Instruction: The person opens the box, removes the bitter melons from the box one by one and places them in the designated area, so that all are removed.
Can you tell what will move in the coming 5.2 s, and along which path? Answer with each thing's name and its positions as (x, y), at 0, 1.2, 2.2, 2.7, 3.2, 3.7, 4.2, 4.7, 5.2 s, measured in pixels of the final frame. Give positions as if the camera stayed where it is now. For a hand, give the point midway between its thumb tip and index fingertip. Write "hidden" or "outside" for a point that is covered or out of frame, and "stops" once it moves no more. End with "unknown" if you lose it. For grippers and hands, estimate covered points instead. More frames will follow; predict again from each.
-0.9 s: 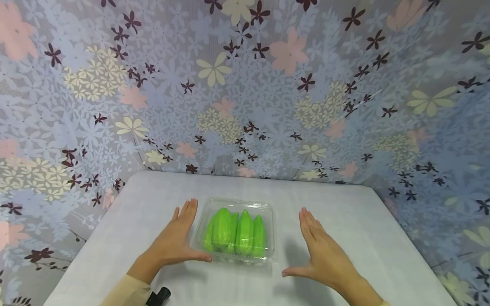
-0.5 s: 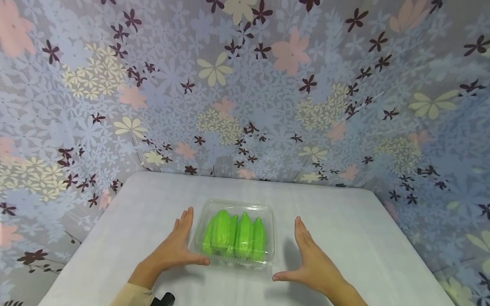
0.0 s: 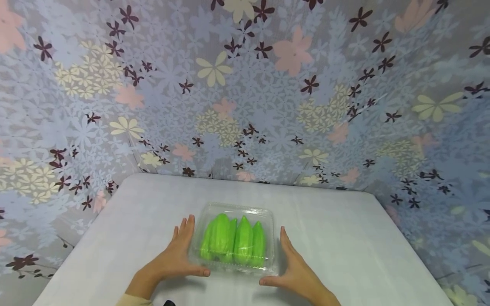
left hand: (208, 240) (206, 238) (205, 235) (207, 237) (211, 232) (212, 223) (212, 228) stops
right hand: (278, 249) (268, 242) (268, 242) (271, 242) (272, 242) (272, 242) (280, 236) (283, 221) (266, 222)

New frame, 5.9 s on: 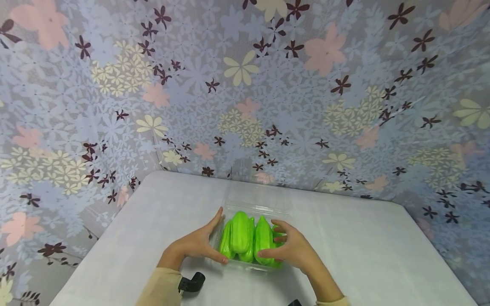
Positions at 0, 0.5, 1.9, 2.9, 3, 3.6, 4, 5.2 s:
green bitter melon: (263, 239) (262, 238) (264, 236) (307, 223) (313, 224) (340, 226) (352, 231) (370, 240)
right hand: (270, 235) (266, 235) (270, 235) (312, 223) (318, 223) (346, 224) (358, 229) (376, 237)

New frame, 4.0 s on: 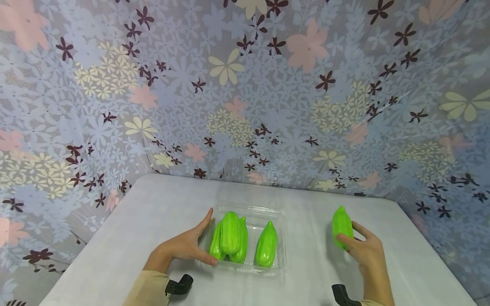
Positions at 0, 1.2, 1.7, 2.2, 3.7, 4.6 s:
green bitter melon: (342, 228) (361, 237) (356, 236) stops
right hand: (350, 226) (369, 235) (379, 220) (354, 203) (281, 209) (247, 224)

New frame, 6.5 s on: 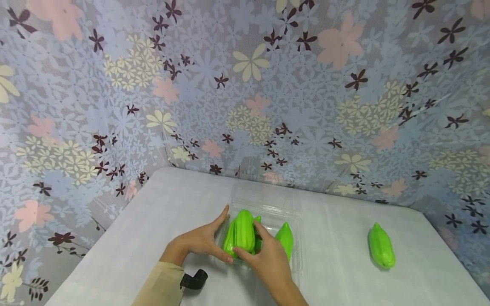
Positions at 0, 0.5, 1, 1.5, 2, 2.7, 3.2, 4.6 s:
green bitter melon: (244, 231) (247, 229) (262, 220) (279, 215) (300, 212) (333, 216) (351, 228) (367, 242)
right hand: (250, 233) (253, 232) (267, 223) (282, 218) (304, 213) (336, 218) (354, 227) (371, 243)

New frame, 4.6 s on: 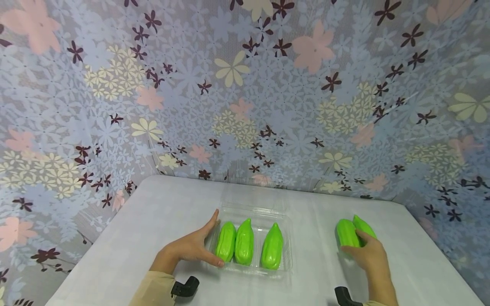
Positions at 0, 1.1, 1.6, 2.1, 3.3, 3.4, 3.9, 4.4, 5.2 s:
right hand: (356, 236) (359, 231) (342, 214) (322, 218) (294, 225) (293, 225) (283, 231) (279, 234) (268, 240)

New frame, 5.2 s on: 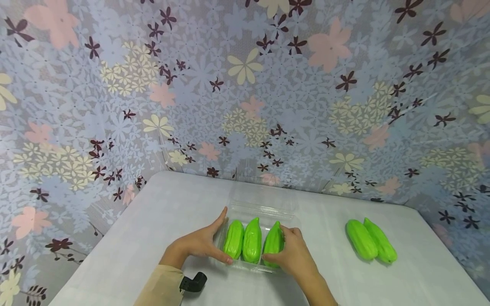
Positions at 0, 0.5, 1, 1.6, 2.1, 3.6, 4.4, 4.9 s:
green bitter melon: (273, 244) (270, 242) (270, 242) (277, 234) (291, 228) (334, 232) (340, 235) (339, 236)
right hand: (277, 240) (275, 244) (276, 242) (283, 234) (297, 227) (341, 230) (347, 234) (348, 233)

